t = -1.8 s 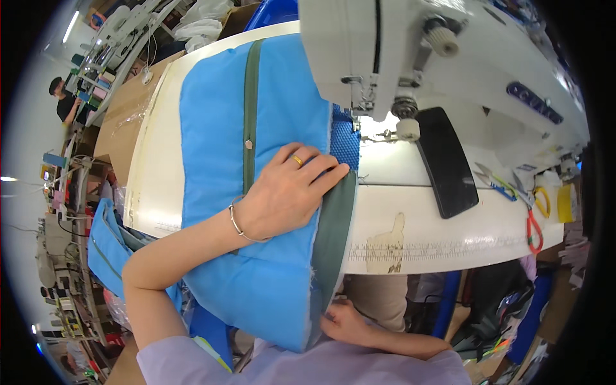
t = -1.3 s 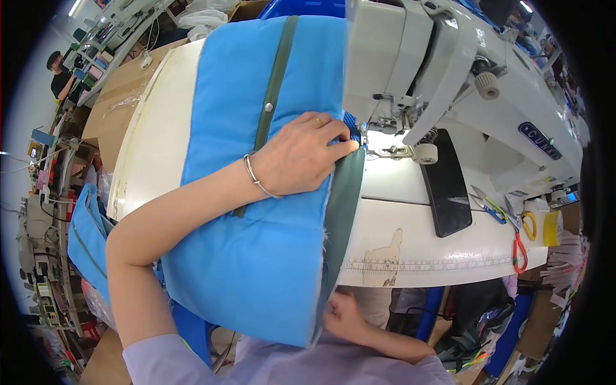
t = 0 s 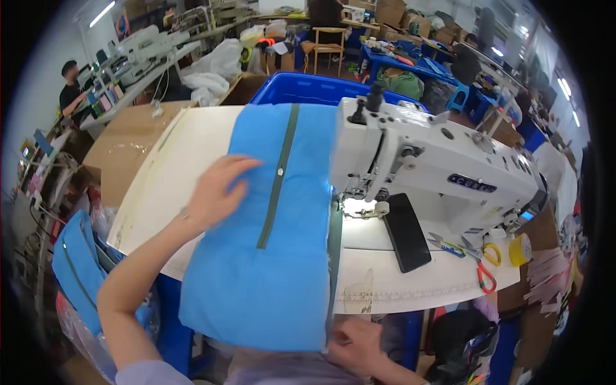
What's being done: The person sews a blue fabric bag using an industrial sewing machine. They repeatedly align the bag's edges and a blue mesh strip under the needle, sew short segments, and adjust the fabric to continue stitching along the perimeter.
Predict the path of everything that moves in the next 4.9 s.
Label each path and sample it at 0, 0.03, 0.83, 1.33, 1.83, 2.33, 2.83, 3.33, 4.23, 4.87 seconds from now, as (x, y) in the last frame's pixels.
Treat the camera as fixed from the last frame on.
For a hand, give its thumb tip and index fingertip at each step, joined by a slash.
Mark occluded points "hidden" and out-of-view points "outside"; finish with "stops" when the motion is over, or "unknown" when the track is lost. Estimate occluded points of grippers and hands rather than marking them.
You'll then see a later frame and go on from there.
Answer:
blue fabric bag with green zipper and mesh lining: (271, 226) (268, 229) (239, 245) (265, 252) (267, 255) (259, 248) (258, 227) (267, 201) (206, 296) (253, 278)
left hand: (249, 186)/(259, 170) (226, 182)/(231, 163) (141, 243)/(146, 232) (302, 261)/(327, 264) (304, 280)/(308, 283) (298, 270)/(322, 262) (308, 255)/(327, 250) (288, 168)/(302, 164) (81, 335)/(76, 308) (301, 262)/(318, 248)
right hand: (322, 335)/(326, 330) (326, 337)/(332, 330) (286, 352)/(283, 345) (290, 362)/(298, 357) (288, 372)/(296, 367) (301, 362)/(296, 352) (313, 346)/(311, 339) (317, 306)/(324, 297) (298, 327)/(298, 305) (266, 380)/(259, 373)

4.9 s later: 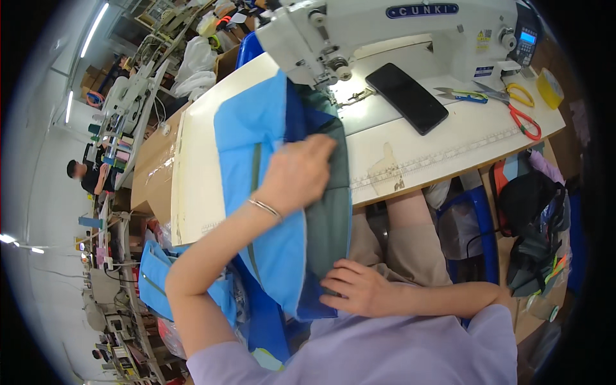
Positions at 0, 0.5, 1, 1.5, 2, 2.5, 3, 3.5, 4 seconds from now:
blue fabric bag with green zipper and mesh lining: (284, 197) (292, 185) (290, 173) (292, 173) (286, 185) (290, 168) (292, 160) (280, 174) (282, 169)
left hand: (321, 166)/(330, 146) (314, 140)/(334, 131) (318, 153)/(341, 146) (322, 174)/(338, 175) (334, 194)/(345, 171) (342, 165)/(347, 148) (304, 121)/(312, 105) (340, 200)/(340, 182) (341, 190)/(344, 172)
right hand: (337, 302)/(326, 296) (340, 302)/(329, 296) (328, 261)/(339, 264) (324, 253)/(331, 258) (333, 285)/(335, 286) (341, 260)/(338, 261) (336, 247)/(334, 244) (334, 271)/(337, 274) (335, 262)/(337, 264)

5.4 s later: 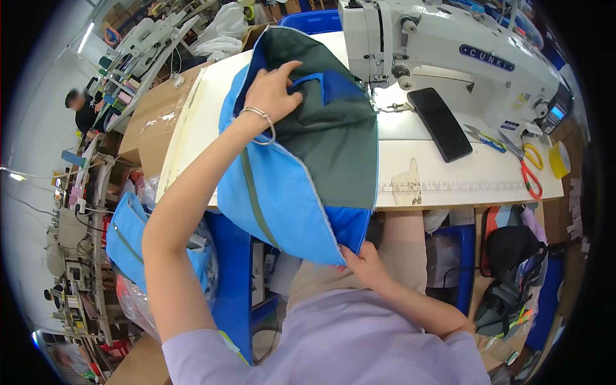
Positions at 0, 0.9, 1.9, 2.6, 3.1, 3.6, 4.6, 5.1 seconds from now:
blue fabric bag with green zipper and mesh lining: (298, 149) (308, 151) (304, 157) (304, 146) (303, 146) (303, 142) (313, 132) (307, 141)
left hand: (296, 97)/(297, 65) (336, 195)/(368, 180) (336, 220)/(355, 203) (364, 149)/(373, 132) (358, 144)/(365, 119) (361, 137)/(365, 112) (349, 181)/(361, 144) (328, 194)/(356, 171)
right hand: (338, 246)/(330, 255) (334, 238)/(325, 240) (363, 257)/(363, 244) (376, 219)/(369, 202) (379, 218)/(371, 201) (385, 207)/(377, 191) (378, 208)/(374, 190) (375, 202)/(377, 188)

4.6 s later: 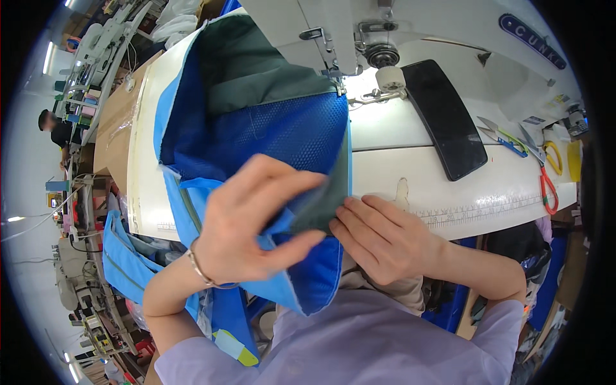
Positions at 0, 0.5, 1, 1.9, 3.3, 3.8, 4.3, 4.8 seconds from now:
blue fabric bag with green zipper and mesh lining: (252, 159) (252, 162) (252, 157) (250, 127) (258, 131) (251, 119) (245, 118) (249, 131)
left hand: (306, 229)/(317, 181) (289, 226)/(321, 196) (309, 234)/(337, 198) (312, 157)/(340, 128) (321, 123)/(337, 115) (328, 124)/(342, 116) (308, 135)/(324, 121) (318, 141)/(327, 116)
right hand: (352, 244)/(346, 221) (348, 234)/(350, 218) (360, 237)/(359, 219) (362, 168)/(351, 147) outside outside (366, 183)/(349, 166) (361, 183)/(356, 174)

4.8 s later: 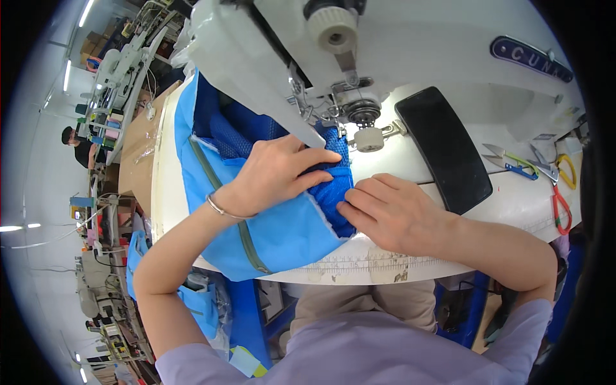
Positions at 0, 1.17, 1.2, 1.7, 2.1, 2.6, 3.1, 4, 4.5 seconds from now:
blue fabric bag with green zipper and mesh lining: (258, 173) (257, 171) (256, 169) (254, 149) (256, 147) (257, 139) (258, 138) (245, 135) (229, 230)
left hand: (323, 179)/(331, 155) (317, 182)/(337, 167) (318, 182)/(337, 167) (328, 159)/(338, 149) (334, 152)/(343, 143) (327, 142)/(345, 142) (332, 146)/(346, 146) (207, 130)/(224, 123) (190, 329)/(198, 308)
right hand: (365, 219)/(359, 211) (366, 221)/(356, 208) (365, 220)/(358, 208) (377, 204)/(359, 183) (382, 194)/(360, 176) (398, 114)/(402, 98) (400, 100)/(406, 86) (299, 174)/(314, 179) (315, 352)/(302, 323)

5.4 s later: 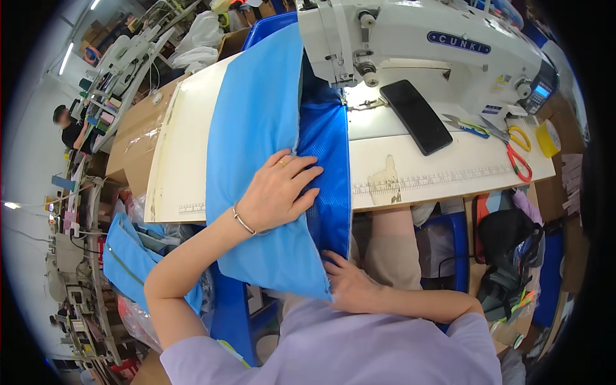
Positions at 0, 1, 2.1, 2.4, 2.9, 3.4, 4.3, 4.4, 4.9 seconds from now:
blue fabric bag with green zipper and mesh lining: (279, 168) (281, 163) (196, 160) (124, 163) (219, 168) (244, 178) (287, 161) (286, 150) (281, 126)
left hand: (312, 192)/(320, 170) (325, 188)/(338, 162) (206, 227)/(213, 205) (58, 154)/(73, 147) (126, 22)/(120, 24) (303, 120)/(301, 117) (313, 128)/(317, 99) (321, 118)/(322, 98) (325, 103)/(331, 102)
right hand: (324, 294)/(318, 286) (326, 295)/(323, 285) (353, 219)/(339, 200) (354, 223)/(339, 198) (351, 222)/(336, 199) (344, 220)/(331, 198) (368, 170)/(349, 147) (357, 171)/(342, 143) (347, 168)/(336, 147)

